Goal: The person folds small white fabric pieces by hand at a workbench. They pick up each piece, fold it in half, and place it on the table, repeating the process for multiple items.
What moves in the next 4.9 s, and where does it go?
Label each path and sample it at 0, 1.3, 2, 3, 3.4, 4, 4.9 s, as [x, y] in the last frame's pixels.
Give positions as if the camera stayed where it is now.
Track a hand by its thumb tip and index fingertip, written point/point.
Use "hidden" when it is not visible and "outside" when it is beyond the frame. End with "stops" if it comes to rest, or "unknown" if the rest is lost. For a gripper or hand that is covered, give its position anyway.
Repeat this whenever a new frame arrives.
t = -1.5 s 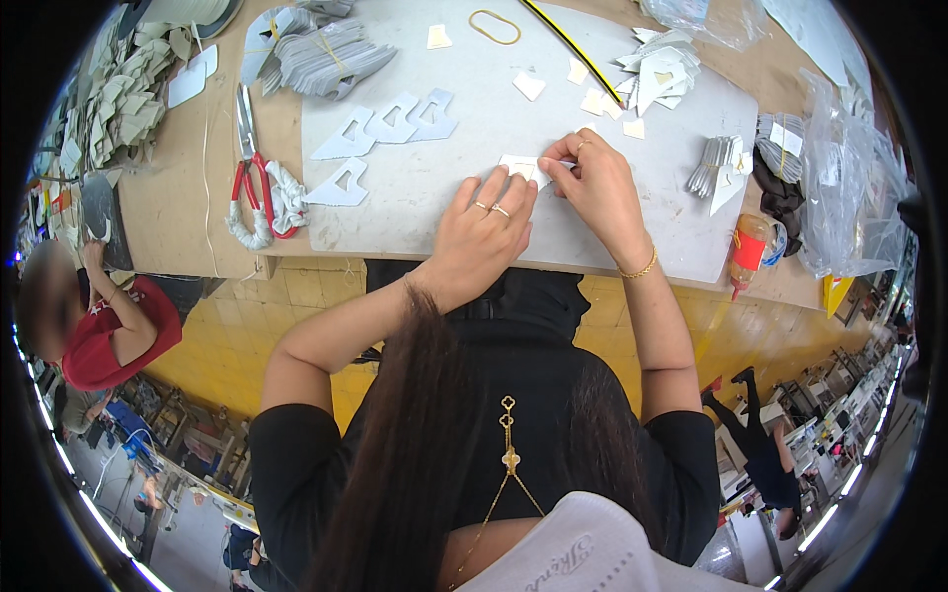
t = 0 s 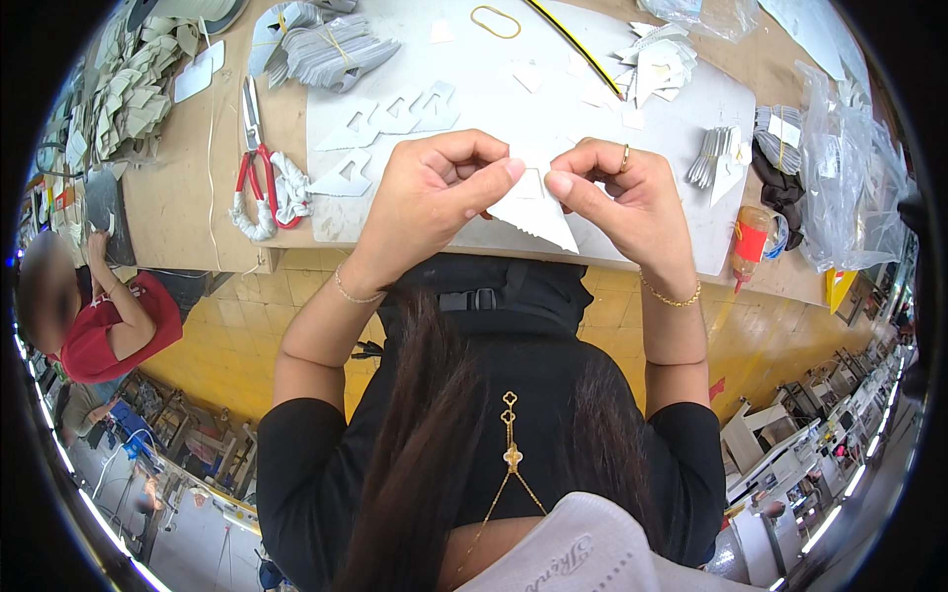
white pointed fabric piece with cutout: [533, 204] [550, 210] [552, 224] [549, 196] [551, 193] [551, 208] [549, 203]
left hand: [516, 165]/[515, 174] [539, 179]/[519, 180] [542, 192]/[518, 192] [518, 179]/[529, 191] [525, 180]/[524, 189] [533, 196]/[520, 198] [544, 188]/[518, 79]
right hand: [548, 180]/[544, 181] [555, 185]/[556, 179] [565, 194]/[558, 189] [575, 179]/[573, 169] [556, 191]/[577, 100] [555, 205]/[573, 108] [583, 189]/[599, 94]

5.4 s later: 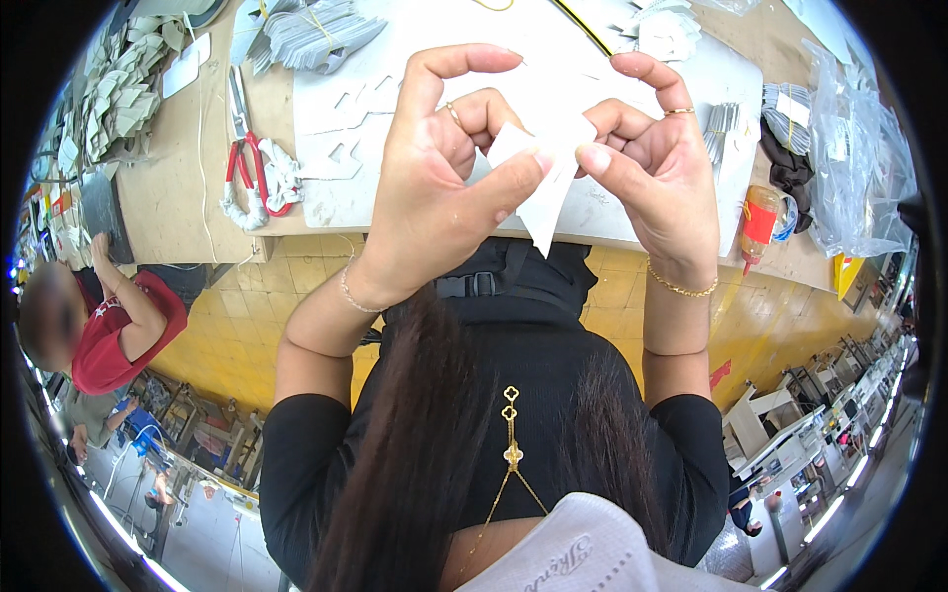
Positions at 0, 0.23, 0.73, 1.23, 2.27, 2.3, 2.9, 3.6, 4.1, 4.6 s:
white pointed fabric piece with cutout: [550, 178] [551, 170] [552, 172] [553, 170] [547, 181] [547, 181] [549, 177] [554, 152] [549, 156] [662, 47]
left hand: [541, 162]/[506, 54] [535, 156]/[495, 52] [536, 161]/[498, 52] [537, 170]/[502, 63] [534, 163]/[492, 63] [533, 165]/[492, 65] [531, 165]/[494, 64] [544, 173]/[468, 48] [533, 177]/[468, 71] [526, 168]/[501, 97]
right hand: [583, 157]/[608, 57] [578, 155]/[610, 59] [577, 162]/[603, 62] [578, 165]/[608, 60] [571, 166]/[607, 72] [571, 168]/[606, 73] [574, 162]/[606, 73] [571, 180]/[636, 72] [557, 182]/[607, 101] [665, 58]/[687, 50]

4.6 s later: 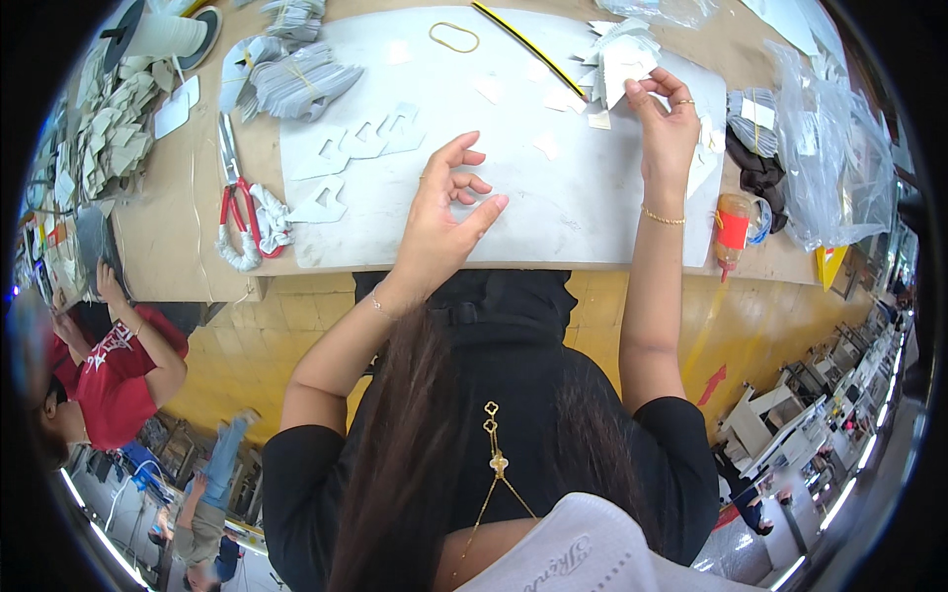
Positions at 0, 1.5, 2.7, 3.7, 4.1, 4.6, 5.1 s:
white pointed fabric piece with cutout: [401, 132] [403, 129] [535, 136] [494, 163] [491, 162] [498, 171] [494, 190]
small cream patch: [489, 89] hidden [491, 111] hidden hidden hidden hidden
left hand: [499, 202]/[472, 136] [390, 120]/[389, 98] [485, 128]/[482, 94] [472, 187]/[463, 180] [469, 182]/[460, 181] [461, 181]/[455, 164] [460, 172]/[461, 147]
right hand: [627, 81]/[648, 70] [487, 138]/[485, 126] [547, 145]/[548, 128] [514, 154]/[518, 152] [507, 157]/[517, 156] [516, 160]/[522, 159] [538, 202]/[607, 125]

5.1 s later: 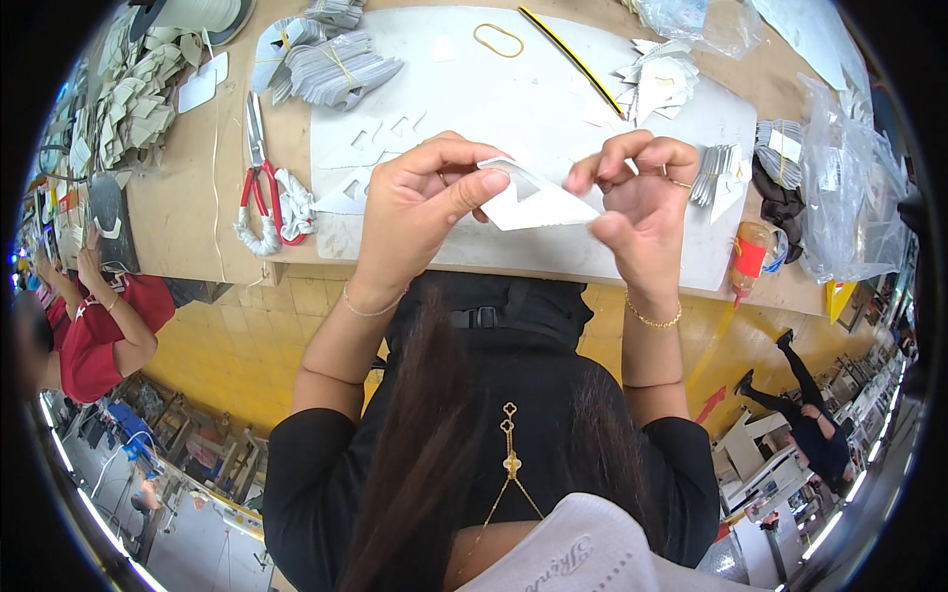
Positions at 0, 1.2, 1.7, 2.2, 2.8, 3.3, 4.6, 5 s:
white pointed fabric piece with cutout: [533, 203] [511, 188] [504, 179] [525, 183] [525, 177] [522, 170] stops
left hand: [500, 181]/[503, 155] [485, 162]/[479, 134] [475, 163]/[423, 99] [501, 176]/[454, 105] [492, 183]/[494, 154] [491, 191]/[500, 162] [486, 193]/[510, 157] [484, 196]/[509, 162]
right hand: [578, 221]/[649, 151] [675, 187]/[714, 155] [634, 229]/[649, 198] [612, 241]/[639, 213] [546, 172]/[549, 172] [542, 159]/[544, 166] stops

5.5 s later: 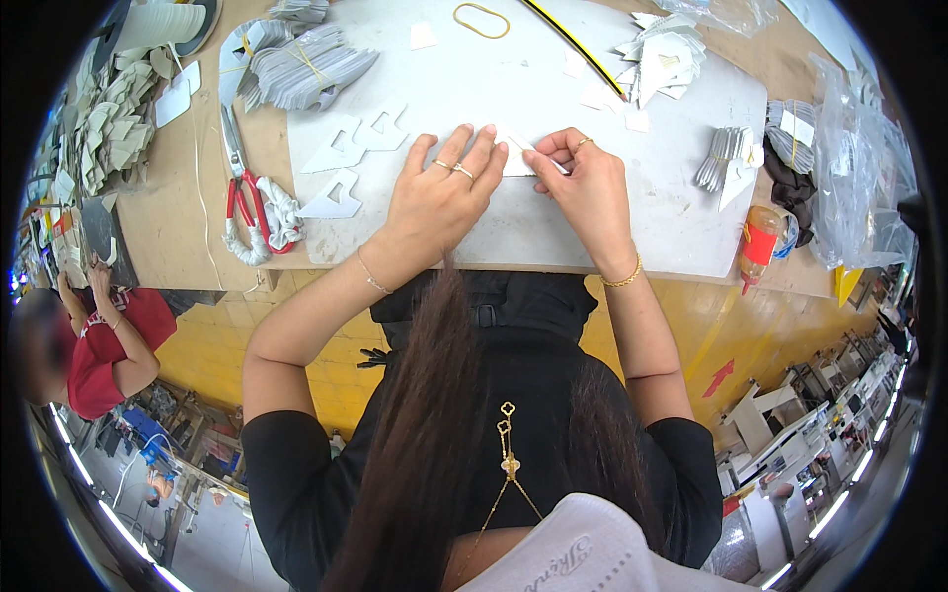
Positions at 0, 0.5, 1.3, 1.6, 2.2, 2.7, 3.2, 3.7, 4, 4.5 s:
left hand: [476, 185]/[502, 147] [484, 189]/[502, 151] [490, 195]/[518, 157] [493, 194]/[519, 157] [496, 196]/[517, 159] [494, 197]/[517, 157] [498, 199]/[518, 157] [498, 197]/[519, 156] [495, 199]/[517, 158] [486, 188]/[497, 147]
right hand: [527, 153]/[540, 156] [537, 156]/[542, 145] [536, 152]/[545, 155] [541, 149]/[553, 145] [538, 146]/[554, 139] [530, 141]/[549, 138] [528, 136]/[545, 136] [521, 133]/[540, 132] [517, 132]/[539, 129] [527, 145]/[538, 143]

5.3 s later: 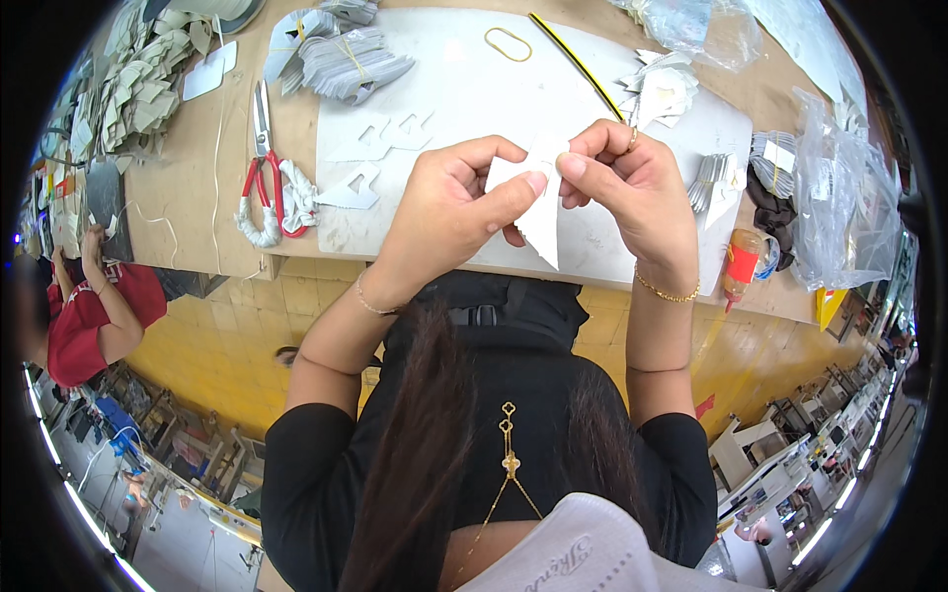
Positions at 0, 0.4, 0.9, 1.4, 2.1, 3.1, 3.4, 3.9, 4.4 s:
white pointed fabric piece with cutout: [536, 200] [535, 193] [538, 190] [553, 204] [615, 137] [662, 95] stops
white pointed fabric piece with cutout: [409, 132] [409, 132] [409, 132] [409, 132] [409, 132] [451, 132] [484, 137] [480, 130] [710, 169]
small cream patch: [544, 175] [543, 173] [546, 166] [552, 178] [583, 161] stops
left hand: [537, 175]/[534, 172] [538, 178]/[538, 173] [535, 169]/[541, 168] [532, 168]/[540, 182] [512, 173]/[502, 148] [468, 138]/[461, 122] [464, 139]/[451, 107] [470, 155]/[464, 148] [575, 139]/[576, 122]
right hand: [559, 160]/[557, 162] [559, 164]/[572, 175] [554, 172]/[570, 149] [570, 187]/[602, 114] [631, 136]/[662, 118] [575, 152]/[601, 127] [521, 171]/[533, 133] [541, 181]/[546, 167] [666, 172]/[675, 176]

